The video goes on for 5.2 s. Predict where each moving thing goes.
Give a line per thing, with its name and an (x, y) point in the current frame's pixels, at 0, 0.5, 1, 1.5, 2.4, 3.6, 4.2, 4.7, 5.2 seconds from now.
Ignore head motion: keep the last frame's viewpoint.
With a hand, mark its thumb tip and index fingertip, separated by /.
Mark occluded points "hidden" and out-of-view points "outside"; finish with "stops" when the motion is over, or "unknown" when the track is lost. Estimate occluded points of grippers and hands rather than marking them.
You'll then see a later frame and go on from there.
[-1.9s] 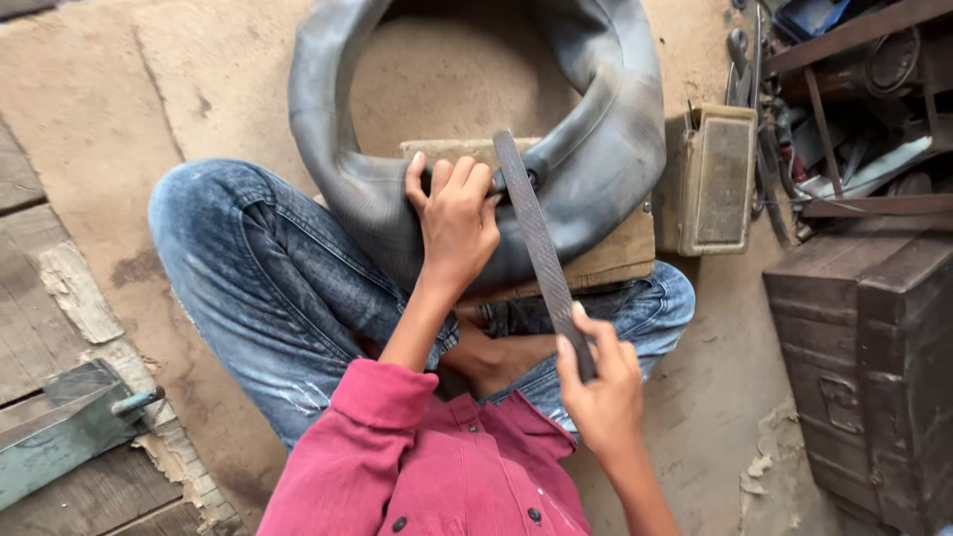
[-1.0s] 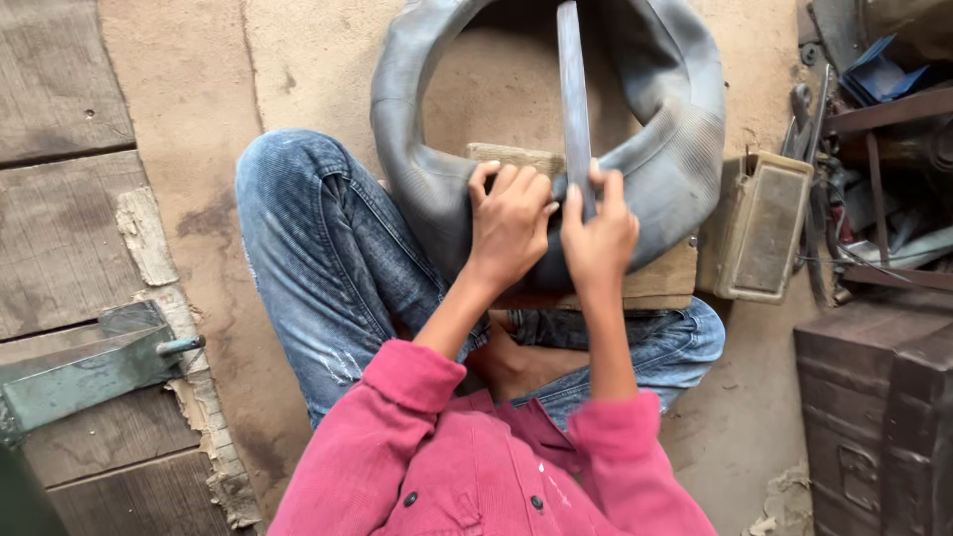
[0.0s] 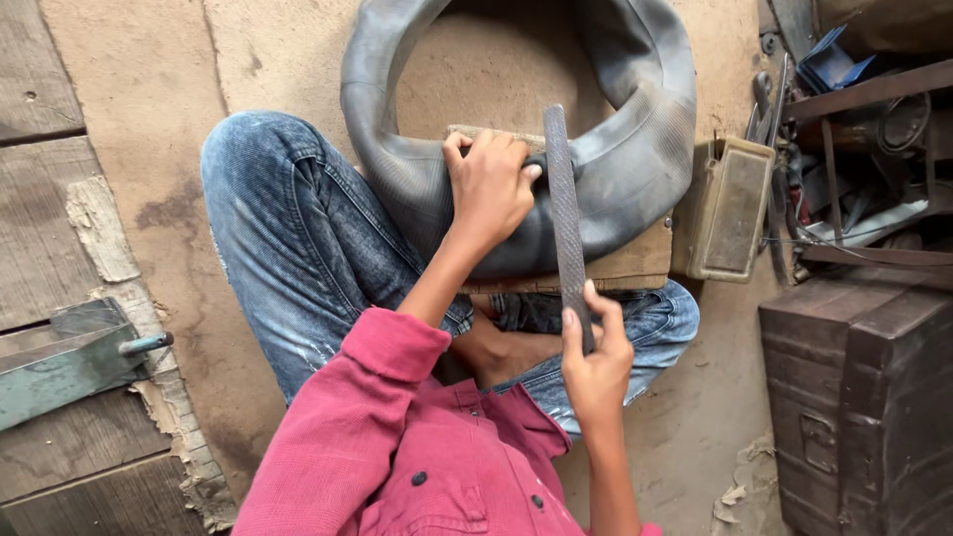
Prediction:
long metal hand file: (567, 228) (564, 188) (552, 117) (553, 111) (557, 235) (577, 257) (584, 244) (574, 241) (580, 238)
right hand: (568, 313)/(584, 289) (567, 277)/(585, 250) (554, 197)/(572, 172) (552, 200)/(571, 175) (554, 325)/(573, 297) (582, 335)/(596, 312) (582, 330)/(599, 308) (578, 324)/(589, 306) (586, 323)/(598, 303)

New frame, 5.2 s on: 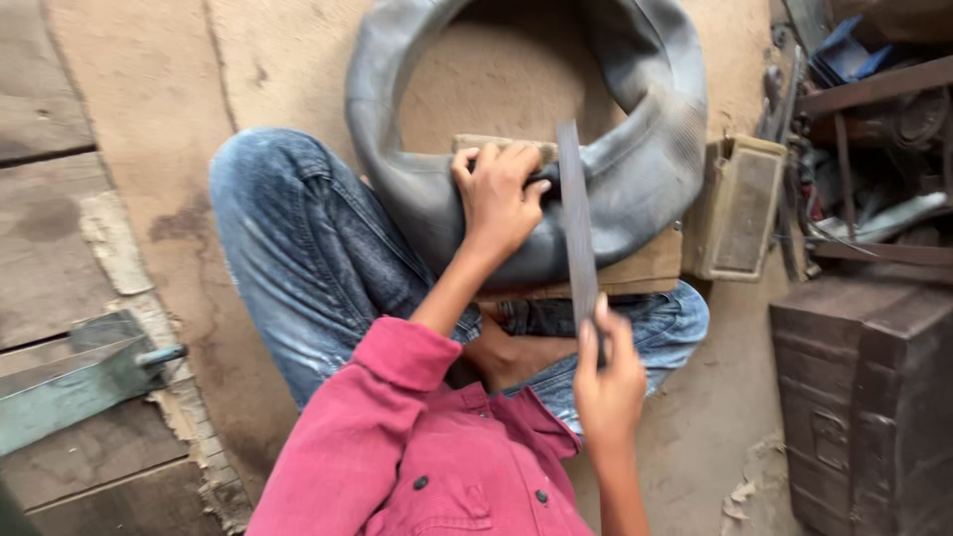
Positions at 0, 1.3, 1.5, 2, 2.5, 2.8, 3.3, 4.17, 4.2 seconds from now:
long metal hand file: (581, 241) (578, 217) (585, 141) (569, 134) (584, 186) (575, 184) (566, 110) (566, 245) (565, 235)
left hand: (545, 185)/(535, 175) (538, 176)/(527, 168) (547, 178)/(535, 170) (548, 179)/(535, 173) (547, 182)/(537, 173) (547, 173)/(534, 164) (547, 174)/(535, 172) (534, 169)/(520, 166) (535, 168)/(521, 165)
right hand: (587, 327)/(599, 307) (568, 303)/(593, 283) (586, 222)/(598, 206) (575, 201)/(590, 193) (575, 267)/(596, 251) (574, 263)/(590, 253) (571, 181)/(587, 167) (573, 319)/(586, 303) (573, 317)/(586, 302)

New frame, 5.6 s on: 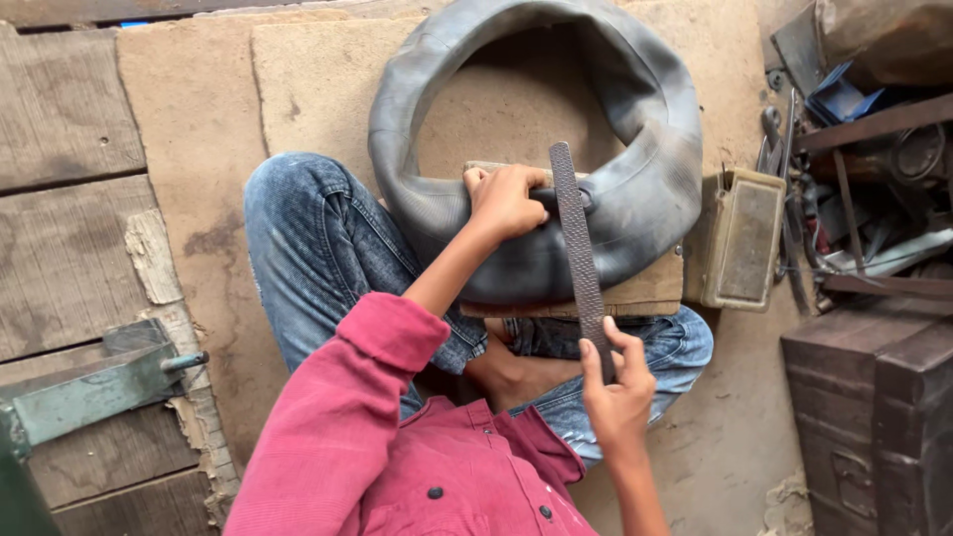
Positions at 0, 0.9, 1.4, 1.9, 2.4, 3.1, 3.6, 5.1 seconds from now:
long metal hand file: (581, 261) (577, 286) (599, 261) (580, 172) (582, 208) (571, 169) (586, 277) (578, 254)
left hand: (543, 217)/(546, 196) (541, 220)/(539, 206) (554, 220)/(554, 202) (550, 217)/(547, 202) (550, 212)/(563, 191) (550, 212)/(553, 190) (553, 216)/(547, 201) (555, 201)/(540, 210)
right hand: (586, 344)/(606, 323) (571, 361)/(591, 349) (588, 346)/(610, 331) (572, 251)/(593, 239) (575, 301)/(593, 289) (570, 258)/(590, 244) (584, 348)/(603, 311) (569, 342)/(591, 308)

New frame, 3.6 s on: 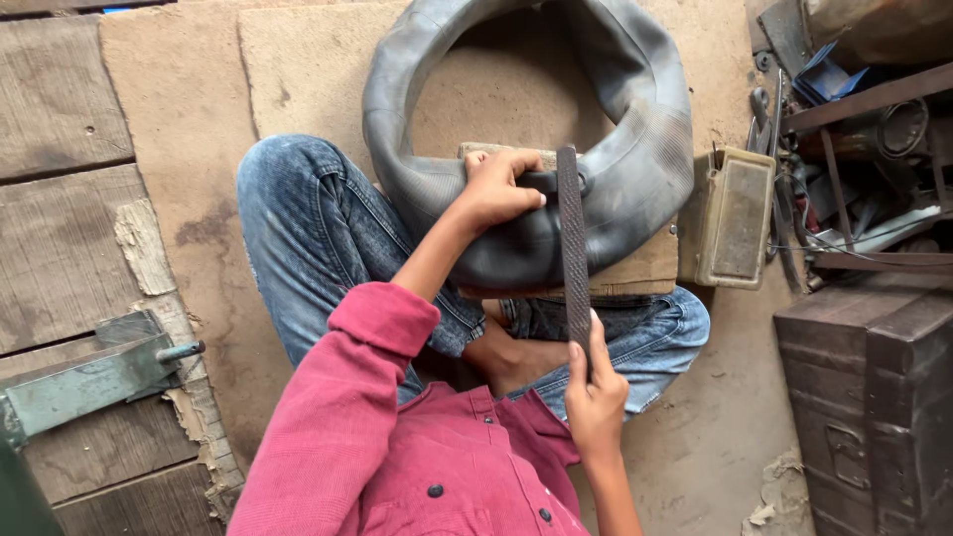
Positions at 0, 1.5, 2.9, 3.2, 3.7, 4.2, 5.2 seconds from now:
long metal hand file: (575, 262) (566, 240) (564, 149) (577, 128) (590, 185) (575, 294) (586, 121)
left hand: (540, 204)/(534, 188) (542, 188)/(527, 198) (545, 185)/(535, 191) (547, 204)/(533, 197) (553, 211)/(551, 185) (544, 221)/(532, 193) (551, 216)/(547, 203)
right hand: (574, 334)/(592, 296) (559, 329)/(580, 293) (570, 244)/(583, 216) (580, 199)/(591, 174) (591, 263)/(606, 235) (564, 373)/(589, 343) (577, 214)/(594, 185)

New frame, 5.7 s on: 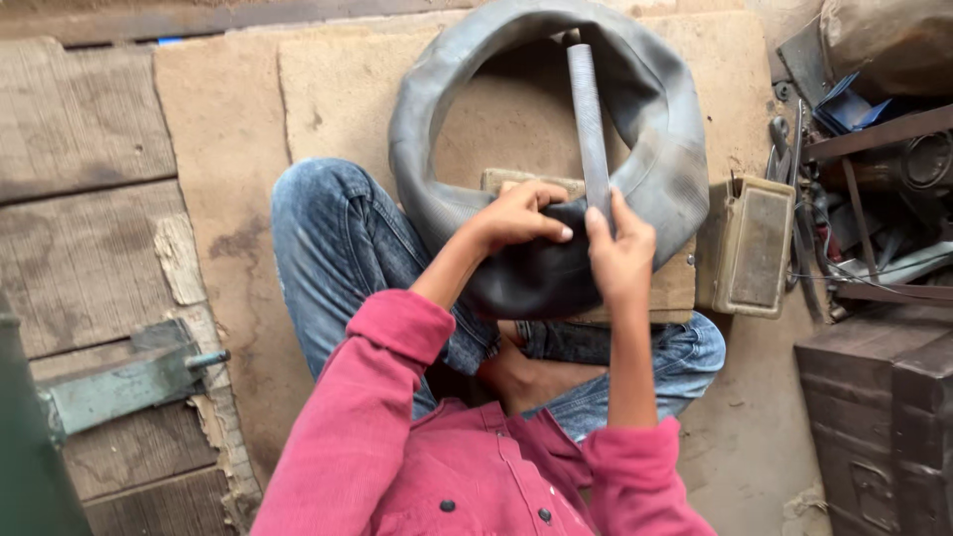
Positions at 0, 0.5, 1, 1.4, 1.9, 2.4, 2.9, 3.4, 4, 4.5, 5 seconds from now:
long metal hand file: (593, 141) (599, 147) (599, 188) (594, 261) (607, 228) (603, 160) (596, 155) (600, 144) (603, 168) (557, 135) (602, 262)
right hand: (591, 209)/(605, 181) (595, 226)/(610, 196) (591, 278)/(607, 241) (594, 346)/(602, 303) (605, 321)/(615, 280) (605, 248)/(612, 210) (603, 236)/(605, 200) (599, 218)/(611, 181) (593, 247)/(611, 204) (567, 226)/(574, 189) (596, 352)/(607, 309)

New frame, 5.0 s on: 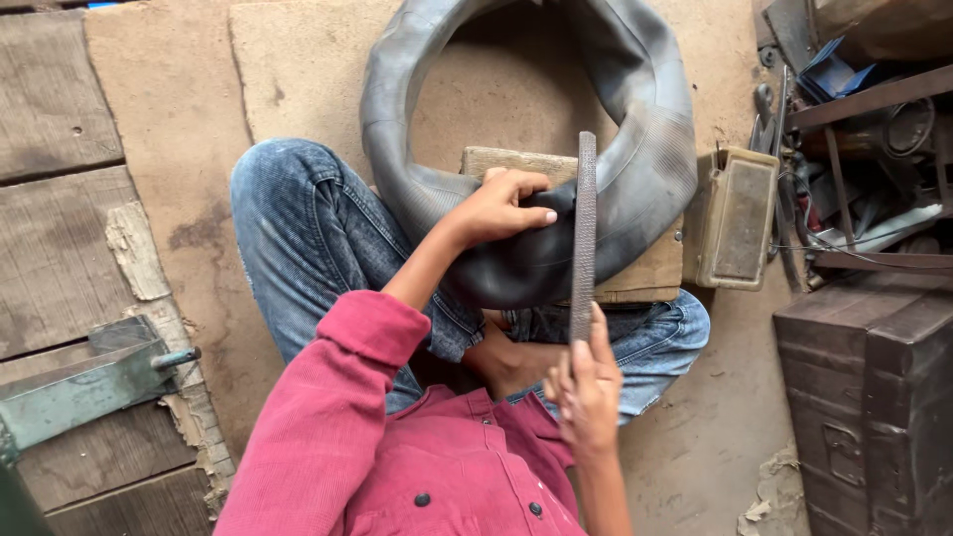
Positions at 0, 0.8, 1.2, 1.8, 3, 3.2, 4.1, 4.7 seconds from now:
long metal hand file: (584, 250) (585, 174) (583, 209) (576, 181) (579, 136) (584, 244) (598, 136) (611, 158)
right hand: (577, 343)/(588, 297) (571, 260)/(586, 222) (576, 291)/(591, 251) (573, 279)/(582, 240) (587, 203)/(586, 171) (580, 342)/(587, 299) (600, 234)/(601, 199) (603, 251)/(612, 215)

